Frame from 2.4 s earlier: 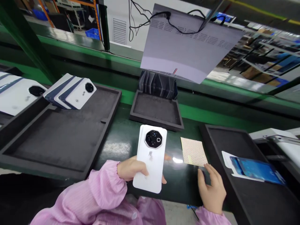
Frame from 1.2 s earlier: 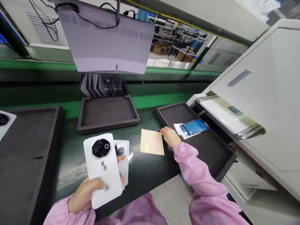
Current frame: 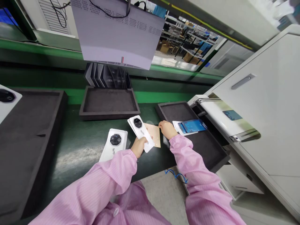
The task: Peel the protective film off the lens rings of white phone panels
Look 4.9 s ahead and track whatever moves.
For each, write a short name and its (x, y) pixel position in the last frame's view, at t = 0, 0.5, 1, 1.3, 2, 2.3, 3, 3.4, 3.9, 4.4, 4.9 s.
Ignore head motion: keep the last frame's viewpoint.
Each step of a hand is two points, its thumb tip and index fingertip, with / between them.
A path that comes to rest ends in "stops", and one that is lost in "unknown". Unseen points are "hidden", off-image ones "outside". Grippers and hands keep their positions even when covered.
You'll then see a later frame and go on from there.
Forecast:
right hand: (157, 127)/(159, 126) (160, 125)/(158, 127) (161, 124)/(158, 127) (159, 125)/(158, 127) (156, 125)/(157, 124) (155, 126)/(155, 124) (158, 122)/(158, 123) (155, 126)/(155, 124) (155, 126)/(154, 124) (163, 120)/(161, 121) (156, 126)/(155, 124)

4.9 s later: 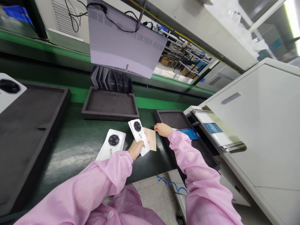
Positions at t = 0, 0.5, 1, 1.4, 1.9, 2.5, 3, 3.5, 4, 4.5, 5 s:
stack of white phone panels: (139, 137) (139, 137) (127, 147) (95, 156) (95, 157) (97, 157) (97, 156) (95, 154) (97, 155) (94, 154) (93, 153)
left hand: (145, 145)/(150, 140) (145, 145)/(150, 139) (126, 162)/(140, 144) (89, 178)/(114, 153) (89, 178)/(109, 164) (91, 175)/(111, 166) (93, 173)/(111, 164) (90, 172)/(109, 159) (90, 172)/(113, 149) (88, 170)/(109, 156) (87, 171)/(108, 159)
right hand: (153, 131)/(153, 129) (153, 128)/(154, 128) (155, 126)/(154, 127) (105, 131)/(98, 132) (105, 129)/(97, 130) (101, 131)/(95, 133) (98, 134)/(93, 138) (104, 139)/(95, 144) (108, 130)/(97, 131) (104, 137)/(97, 141) (103, 140)/(97, 147)

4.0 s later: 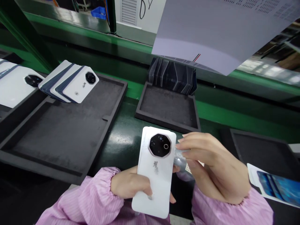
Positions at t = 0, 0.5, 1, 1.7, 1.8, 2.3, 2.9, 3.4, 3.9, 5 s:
stack of white phone panels: (155, 171) (154, 169) (153, 168) (153, 167) (154, 166) (152, 161) (150, 159) (149, 157) (148, 157) (146, 153)
left hand: (150, 195)/(175, 172) (148, 191)/(173, 184) (147, 192)/(173, 190) (148, 189)/(173, 185) (148, 187)/(172, 183) (149, 183)/(168, 175) (149, 179)/(166, 171) (150, 178)/(168, 173) (150, 175)/(163, 171) (148, 170)/(153, 165)
right hand: (189, 157)/(182, 160) (176, 160)/(168, 165) (175, 165)/(166, 171) (181, 159)/(175, 162) (175, 157)/(169, 159) (164, 149)/(158, 154) (159, 146)/(153, 148) (157, 146)/(154, 150) (152, 146)/(150, 147) (152, 145)/(145, 140)

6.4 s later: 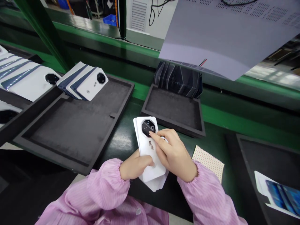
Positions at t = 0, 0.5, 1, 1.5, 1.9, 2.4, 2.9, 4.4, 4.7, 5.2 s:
stack of white phone panels: (150, 149) (149, 145) (148, 144) (148, 144) (149, 144) (148, 144) (150, 144) (151, 151) (157, 161) (164, 166)
left hand: (153, 163)/(158, 158) (156, 150)/(161, 145) (156, 147)/(161, 139) (154, 146)/(160, 144) (155, 148)/(160, 142) (155, 146)/(161, 141) (155, 148)/(160, 141) (158, 158)/(165, 147) (163, 169)/(172, 163) (166, 177)/(173, 184)
right hand: (159, 143)/(149, 134) (160, 148)/(152, 144) (160, 152)/(152, 146) (159, 151)/(153, 146) (161, 150)/(155, 146) (160, 153)/(153, 148) (160, 148)/(161, 148) (171, 168)/(172, 175) (176, 168)/(174, 175) (175, 168)/(172, 172)

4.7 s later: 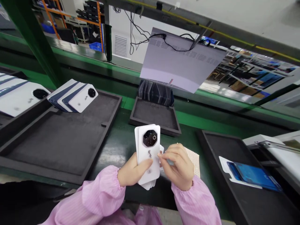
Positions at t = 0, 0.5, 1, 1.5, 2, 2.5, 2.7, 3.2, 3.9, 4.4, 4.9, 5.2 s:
stack of white phone panels: (148, 154) (153, 157) (155, 159) (157, 160) (157, 161) (156, 168) (156, 167) (156, 166) stops
left hand: (153, 159)/(159, 154) (156, 164)/(162, 170) unknown
right hand: (162, 155)/(160, 158) (161, 154)/(159, 156) (163, 157)/(162, 159) (165, 159)/(163, 161) (166, 161)/(164, 162) (165, 159)/(164, 163) (165, 158)/(165, 163) (165, 158)/(164, 163) (165, 159)/(162, 163) (166, 160)/(162, 163) (169, 165)/(159, 157) (167, 166)/(159, 156)

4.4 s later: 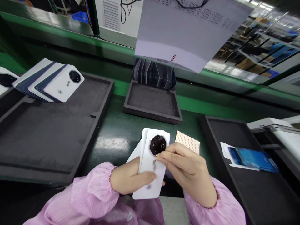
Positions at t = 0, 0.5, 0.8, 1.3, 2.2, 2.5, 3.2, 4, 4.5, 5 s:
left hand: (157, 175)/(166, 180) (156, 172)/(165, 177) (155, 171)/(164, 178) (157, 173)/(165, 173) (156, 174)/(169, 177) (156, 174)/(168, 178) (155, 173)/(164, 171) stops
right hand: (164, 157)/(158, 162) (166, 162)/(154, 155) (164, 163)/(155, 154) (163, 162)/(156, 153) stops

